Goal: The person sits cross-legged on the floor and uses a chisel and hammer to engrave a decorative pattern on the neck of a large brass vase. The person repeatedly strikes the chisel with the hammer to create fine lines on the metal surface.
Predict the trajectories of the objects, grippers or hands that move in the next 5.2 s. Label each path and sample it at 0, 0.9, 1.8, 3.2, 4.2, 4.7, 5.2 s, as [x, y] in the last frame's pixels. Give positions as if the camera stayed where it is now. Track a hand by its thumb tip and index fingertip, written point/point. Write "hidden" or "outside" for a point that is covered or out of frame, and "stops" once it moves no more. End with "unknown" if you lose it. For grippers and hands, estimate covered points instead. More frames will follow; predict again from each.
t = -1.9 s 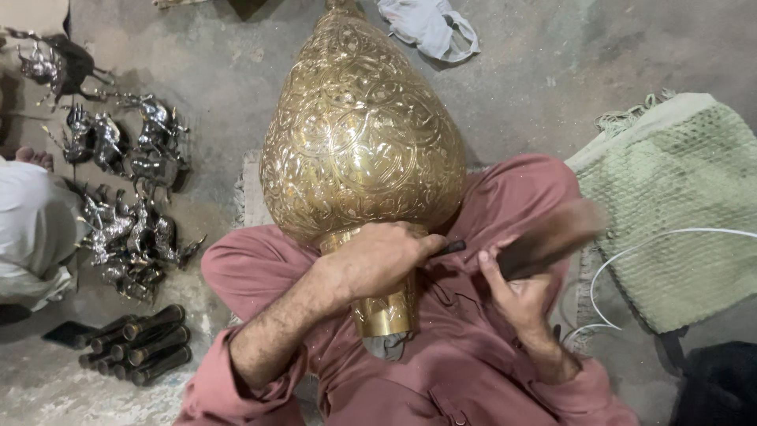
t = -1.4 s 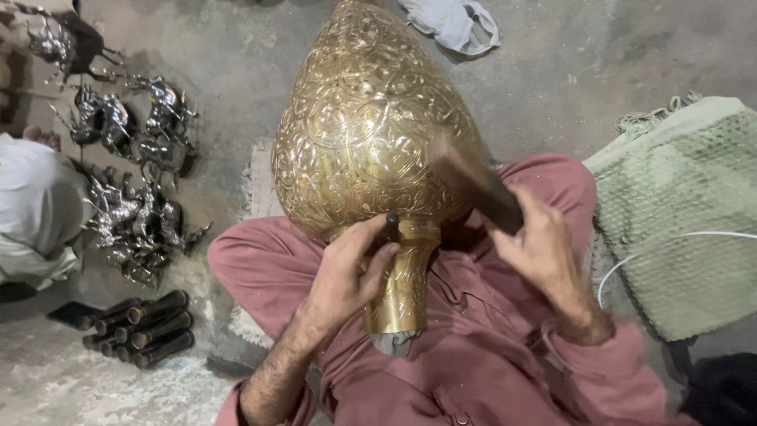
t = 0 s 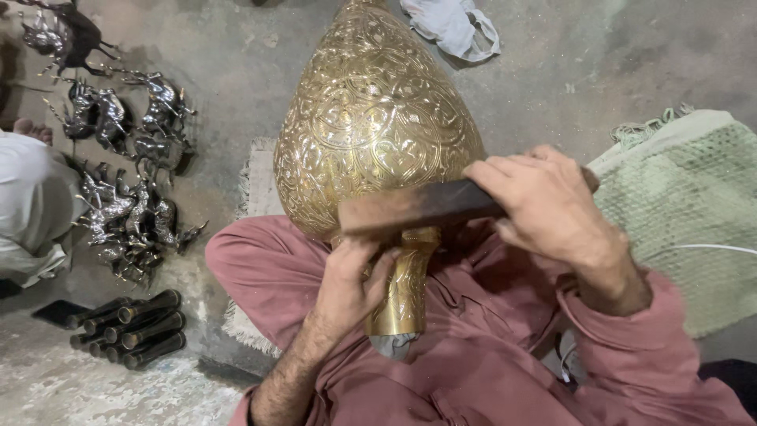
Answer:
wooden mallet stick: [461, 200] [435, 199] [426, 238] [483, 209] [507, 203] [482, 208] [515, 213]
small dark metal chisel: [381, 248] [374, 252] hidden [396, 241] [413, 233] [405, 239] [421, 235]
left hand: [389, 255]/[386, 228] [386, 256]/[376, 236] [372, 268]/[360, 249] [399, 256]/[404, 227] [405, 255]/[411, 220] [407, 254]/[412, 224] [411, 255]/[421, 228]
right hand: [491, 196]/[469, 174] [467, 198]/[445, 176] [460, 218]/[446, 194] [527, 212]/[509, 182] [510, 225]/[505, 198] [519, 219]/[505, 192] [515, 232]/[508, 207]

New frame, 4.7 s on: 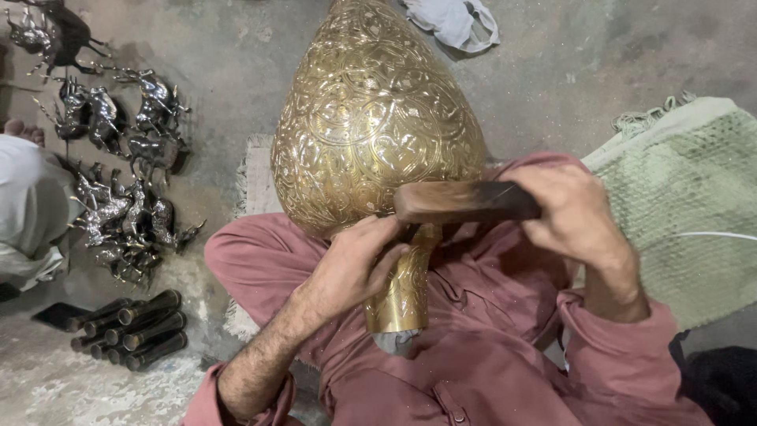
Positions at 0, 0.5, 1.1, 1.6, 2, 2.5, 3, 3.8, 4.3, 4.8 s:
wooden mallet stick: [483, 201] [516, 205] [519, 258] [523, 258] [516, 218] [548, 209] [530, 175] [459, 161] [375, 154] [408, 189]
small dark metal chisel: [406, 234] [422, 230] [440, 255] [442, 254] [425, 239] [424, 238] [405, 231] [393, 231] [373, 247] [375, 241]
left hand: [408, 250]/[413, 219] [412, 250]/[422, 223] [413, 269]/[446, 245] [407, 266]/[456, 246] [412, 258]/[434, 224] [410, 258]/[428, 224] [401, 252]/[407, 217] [393, 254]/[388, 225] [386, 263]/[375, 239] [384, 263]/[373, 243]
right hand: [521, 211]/[506, 184] [517, 225]/[509, 199] [517, 267]/[521, 243] [504, 272]/[524, 247] [510, 248]/[519, 229] [513, 240]/[523, 218] [514, 221]/[515, 196] [487, 194]/[478, 172] [453, 179]/[429, 132] [456, 182]/[443, 163]

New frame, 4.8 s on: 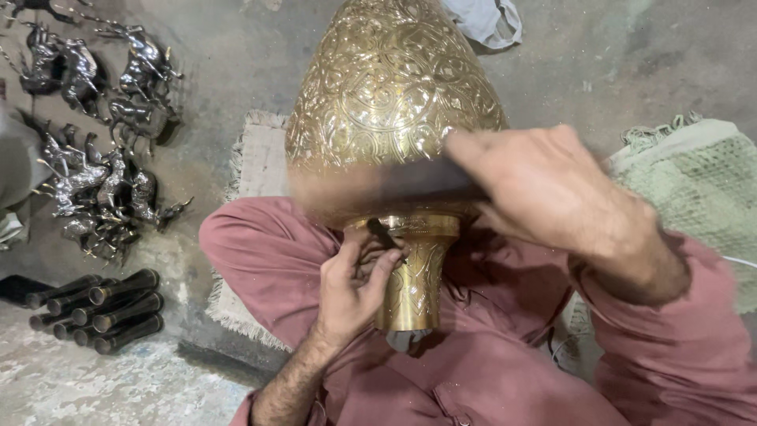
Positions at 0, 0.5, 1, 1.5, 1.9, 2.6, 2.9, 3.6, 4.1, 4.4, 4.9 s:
wooden mallet stick: [426, 183] [463, 175] [445, 188] [489, 199] [514, 200] [493, 219] [490, 184] [493, 186] [488, 196] [491, 179] [481, 172]
small dark metal chisel: [382, 234] [367, 260] [378, 249] [403, 233] [428, 230] [395, 222] [411, 228] [417, 225] [401, 233] [402, 223] [404, 226]
left hand: [390, 258]/[380, 236] [387, 263]/[364, 249] [386, 258]/[380, 244] [412, 251]/[411, 216] [423, 248]/[430, 218] [402, 243]/[405, 208] [409, 250]/[410, 217] [408, 248]/[416, 216] [405, 245]/[402, 218] stops
right hand: [477, 181]/[466, 160] [471, 180]/[470, 151] [491, 210]/[461, 165] [533, 198]/[514, 179] [527, 227]/[531, 193] [516, 249]/[518, 217] [526, 215]/[523, 177] [523, 200]/[517, 178] [523, 195]/[503, 179] [517, 187]/[504, 173] [518, 188]/[506, 172]

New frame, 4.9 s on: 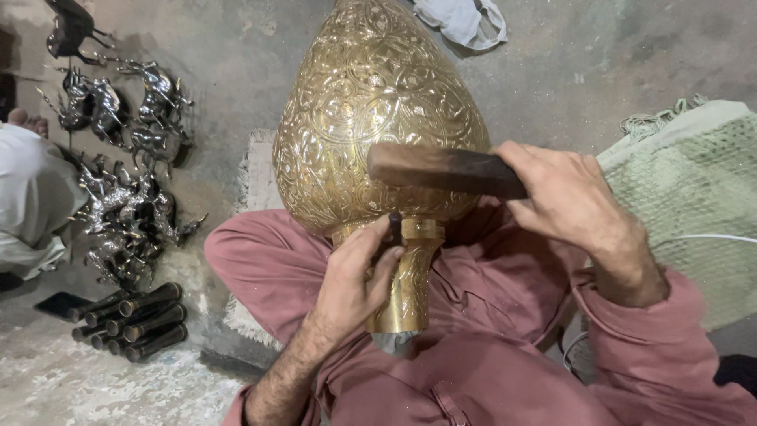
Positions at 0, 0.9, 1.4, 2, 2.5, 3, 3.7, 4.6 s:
wooden mallet stick: [471, 173] [489, 188] [477, 169] [436, 185] [454, 160] [461, 200] [534, 225] [516, 260]
small dark metal chisel: [394, 231] [390, 241] [384, 241] [381, 244] [396, 237] [385, 252] [431, 237] [452, 244]
left hand: [398, 252]/[393, 219] [397, 256]/[382, 235] [398, 258]/[386, 233] [393, 263]/[378, 235] [404, 259]/[394, 224] [399, 258]/[388, 227] [407, 259]/[436, 224] [421, 262]/[453, 239]
right hand: [508, 187]/[495, 171] [520, 179]/[493, 176] [511, 172]/[498, 152] [488, 192]/[463, 161] [502, 182]/[479, 148] [497, 193]/[471, 178] [495, 248]/[497, 226] [480, 277]/[503, 264]

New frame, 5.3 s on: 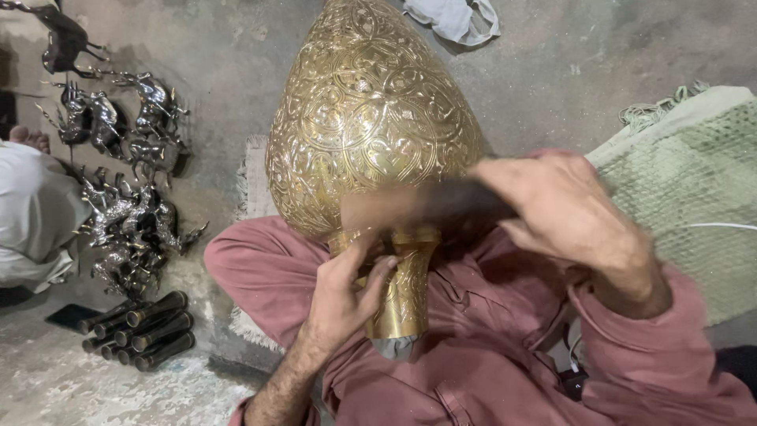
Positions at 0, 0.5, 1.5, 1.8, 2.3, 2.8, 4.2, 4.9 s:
wooden mallet stick: [455, 201] [468, 203] [519, 261] [555, 230] [499, 157] [471, 184] [491, 226] [493, 220]
small dark metal chisel: [381, 245] [372, 252] [455, 257] [438, 240] [387, 238] [381, 240] [428, 243] [419, 240]
left hand: [391, 263]/[385, 237] [392, 264]/[381, 243] [411, 266]/[452, 246] [407, 265]/[443, 231] [392, 263]/[386, 233] [391, 263]/[380, 236] [418, 266]/[434, 237] [412, 260]/[426, 235]
right hand: [493, 197]/[471, 177] [510, 205]/[484, 181] [508, 285]/[520, 270] [521, 267]/[528, 249] [498, 210]/[505, 177] [498, 190]/[485, 168] [499, 258]/[501, 233] [502, 252]/[505, 222]

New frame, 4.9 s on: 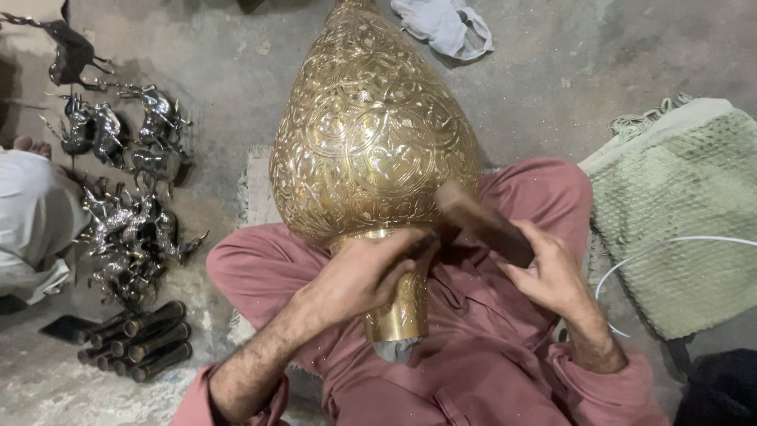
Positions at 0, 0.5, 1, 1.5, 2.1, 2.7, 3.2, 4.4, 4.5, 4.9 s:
wooden mallet stick: [490, 227] [495, 201] [469, 221] [428, 198] [418, 216] [439, 179] [523, 162] [484, 215] [500, 178] [429, 213]
small dark metal chisel: [419, 246] [417, 243] [399, 249] [374, 247] [366, 277] [381, 248] [411, 238] [416, 245] [409, 242] [371, 264]
left hand: [411, 265]/[425, 242] [410, 262]/[417, 233] [402, 265]/[406, 240] [384, 271]/[372, 246] [385, 276]/[375, 268] [392, 266]/[381, 237] [408, 262]/[409, 226] [406, 265]/[413, 237] [403, 267]/[405, 234] [386, 274]/[371, 253]
right hand: [499, 258]/[501, 230] [495, 233]/[497, 204] [505, 225]/[495, 206] [475, 193]/[462, 191] [449, 205]/[432, 192] [472, 218]/[466, 173] [509, 221]/[506, 200] [523, 228]/[504, 203] [511, 218]/[492, 192] [489, 206]/[459, 189]

